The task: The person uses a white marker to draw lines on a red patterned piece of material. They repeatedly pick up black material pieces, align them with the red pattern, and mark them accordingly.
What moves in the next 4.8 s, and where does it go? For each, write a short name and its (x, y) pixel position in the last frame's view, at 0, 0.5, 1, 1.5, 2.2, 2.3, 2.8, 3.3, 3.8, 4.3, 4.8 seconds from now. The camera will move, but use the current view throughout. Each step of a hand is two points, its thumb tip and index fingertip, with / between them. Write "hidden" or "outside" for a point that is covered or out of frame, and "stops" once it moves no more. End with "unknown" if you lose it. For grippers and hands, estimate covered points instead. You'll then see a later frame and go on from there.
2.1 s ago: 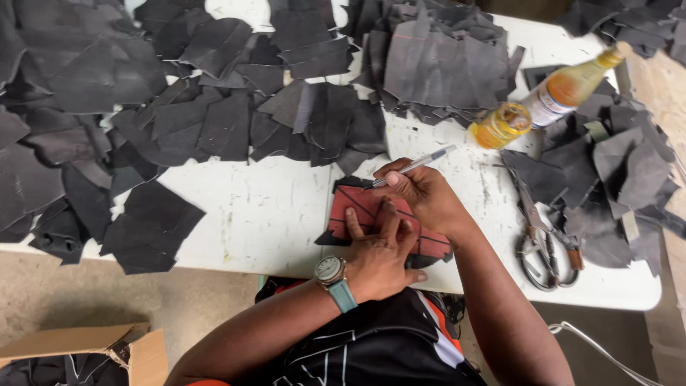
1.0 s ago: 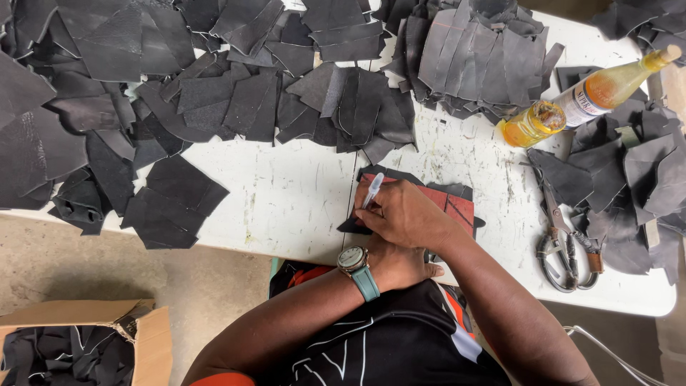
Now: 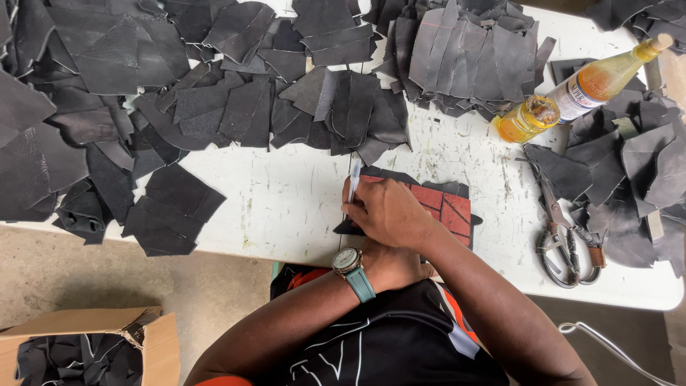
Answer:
white marker pen: (354, 182) (358, 180) (362, 191) (366, 189) (365, 148) (369, 141) (379, 137) (464, 169) (440, 165) (378, 133) (497, 174)
left hand: (439, 269)/(431, 215) (436, 273)/(417, 241) (437, 272)/(422, 237) (436, 273)/(419, 236) (424, 247)/(422, 210) (423, 245)/(420, 211) (420, 243)/(428, 208) (417, 249)/(430, 217) stops
right hand: (347, 209)/(366, 205) (350, 206)/(360, 203) (351, 213)/(356, 208) (358, 214)/(360, 208) (356, 174)/(357, 167) (357, 168)/(360, 161) (362, 162)/(364, 157) (438, 188)/(440, 186) (440, 189)/(445, 182) (355, 163)/(356, 162) (473, 199)/(467, 194)

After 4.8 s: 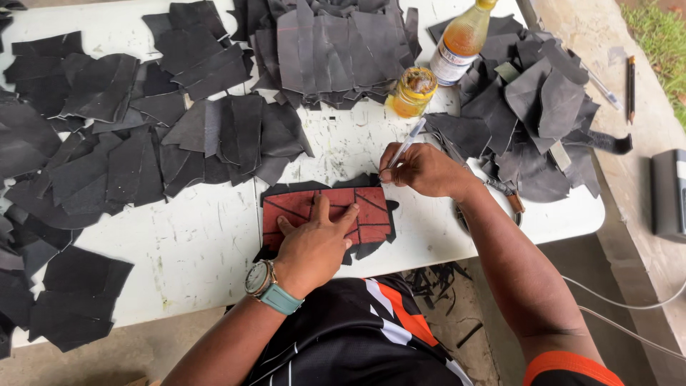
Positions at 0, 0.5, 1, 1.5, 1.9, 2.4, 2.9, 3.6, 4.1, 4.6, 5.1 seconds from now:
white marker pen: (403, 148) (282, 154) (370, 141) (382, 147) (255, 155) (365, 147) (411, 170) (409, 189) (413, 197) (415, 185) (415, 178)
left hand: (350, 243)/(352, 206) (353, 239)/(356, 204) (350, 239)/(354, 205) (352, 239)/(353, 203) (351, 237)/(354, 204) (351, 238)/(357, 204) (372, 234)/(369, 204) stops
right hand: (389, 179)/(382, 176) (294, 181)/(293, 172) (354, 172)/(356, 169) (379, 174)/(381, 168) (266, 184)/(267, 177) (353, 176)/(356, 173) (398, 188)/(399, 183) (395, 209)/(395, 203) (396, 223)/(397, 217) (398, 212)/(397, 206) (397, 199)/(399, 193)

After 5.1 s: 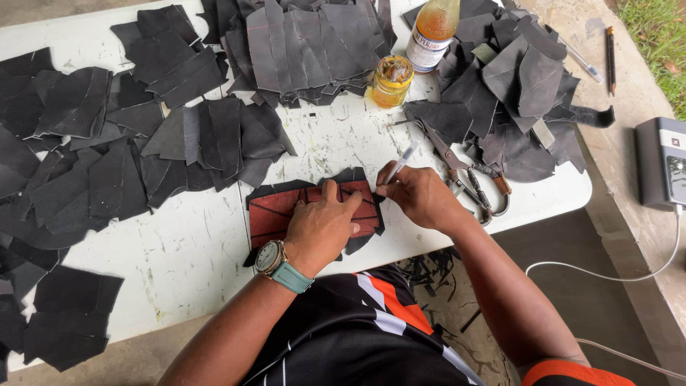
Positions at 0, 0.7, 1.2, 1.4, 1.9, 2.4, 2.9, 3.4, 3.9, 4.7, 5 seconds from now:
white marker pen: (397, 168) (401, 206) (398, 209) (398, 206) (393, 205) (396, 200) (384, 215) (392, 212) (386, 215) (341, 241) (323, 254)
left hand: (359, 229)/(353, 200) (356, 230)/(354, 198) (358, 229)/(354, 198) (358, 230)/(355, 198) (356, 231)/(355, 196) (357, 229)/(354, 196) (343, 230)/(353, 196) (344, 232)/(353, 195) (343, 232)/(355, 198) (298, 245)/(337, 215) (304, 247)/(336, 215)
right hand: (380, 190)/(382, 184) (383, 222)/(383, 215) (381, 224)/(382, 222) (380, 223)/(384, 220) (379, 224)/(380, 219) (380, 223)/(380, 219) (366, 235)/(367, 229) (372, 234)/(374, 227) (364, 236)/(364, 231) (323, 260)/(315, 253) (307, 264)/(302, 255)

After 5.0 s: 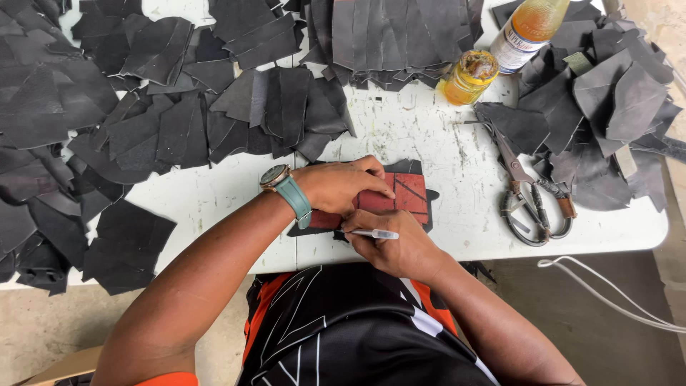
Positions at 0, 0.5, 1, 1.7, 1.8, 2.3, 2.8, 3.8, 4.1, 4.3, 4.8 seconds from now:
white marker pen: (372, 234) (403, 217) (396, 208) (386, 216) (380, 214) (367, 223) (353, 230) (446, 214) (410, 218) (372, 224) (367, 223)
left hand: (353, 223)/(390, 198) (347, 225)/(388, 198) (341, 218)/(382, 194) (366, 221)/(403, 196) (336, 222)/(389, 197) (327, 218)/(390, 201) (330, 209)/(389, 200) (322, 216)/(382, 199) (326, 212)/(384, 196) (326, 224)/(385, 201) (336, 222)/(388, 204)
right hand: (354, 240)/(351, 231) (391, 233)/(394, 225) (381, 228)/(378, 224) (365, 231)/(365, 226) (357, 233)/(359, 229) (340, 236)/(341, 229) (335, 240)/(332, 232) (424, 230)/(421, 222) (391, 232)/(394, 227) (344, 234)/(345, 228) (342, 235)/(340, 227)

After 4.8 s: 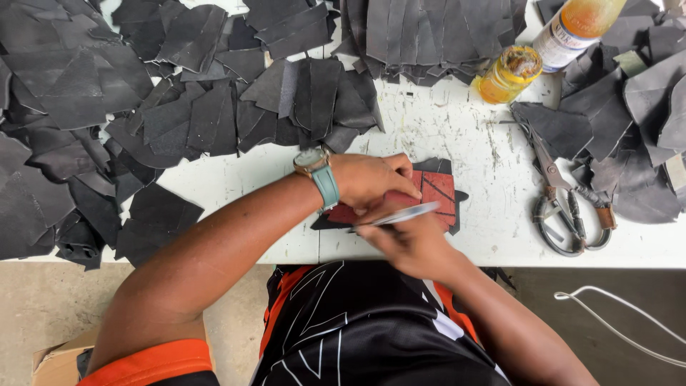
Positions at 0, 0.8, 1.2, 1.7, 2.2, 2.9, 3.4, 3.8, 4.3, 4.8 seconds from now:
white marker pen: (397, 217) (344, 178) (341, 184) (342, 181) (345, 177) (345, 180) (335, 174) (332, 177) (335, 182) (340, 185)
left hand: (364, 214)/(418, 198) (434, 235)/(431, 196) (434, 231)/(421, 189) (434, 237)/(421, 194) (437, 239)/(425, 193) (429, 236)/(422, 192) (438, 250)/(430, 200) (434, 239)/(426, 192) (436, 235)/(425, 191) (445, 240)/(429, 191)
right hand: (370, 227)/(369, 219) (332, 199)/(333, 193) (330, 205)/(337, 200) (334, 206)/(342, 201) (335, 200)/(340, 195) (335, 201)/(337, 196) (328, 198)/(335, 192) (327, 200)/(345, 193) (328, 202)/(334, 197) (329, 207)/(334, 201)

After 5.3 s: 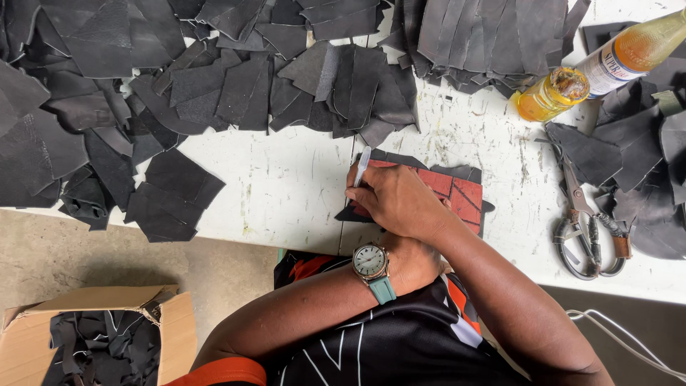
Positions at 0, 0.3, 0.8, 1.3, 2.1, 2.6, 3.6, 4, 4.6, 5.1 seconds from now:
white marker pen: (360, 170) (355, 174) (375, 119) (374, 121) (467, 134) (520, 142) (507, 146) (532, 178) (519, 223) (518, 231)
left hand: (450, 264)/(447, 213) (452, 252)/(451, 207) (441, 239)/(448, 220) (436, 239)/(443, 221) (429, 232)/(445, 201) (430, 231)/(445, 199) (444, 226)/(440, 213) (454, 235)/(464, 196) stops
right hand: (349, 193)/(354, 190) (348, 194)/(354, 187) (363, 148)/(367, 141) (365, 146)/(366, 143) (446, 158)/(448, 158) (495, 168)/(495, 167) (482, 168)/(480, 168) (504, 191)/(508, 187) (491, 235)/(492, 230) (490, 236)/(491, 232)

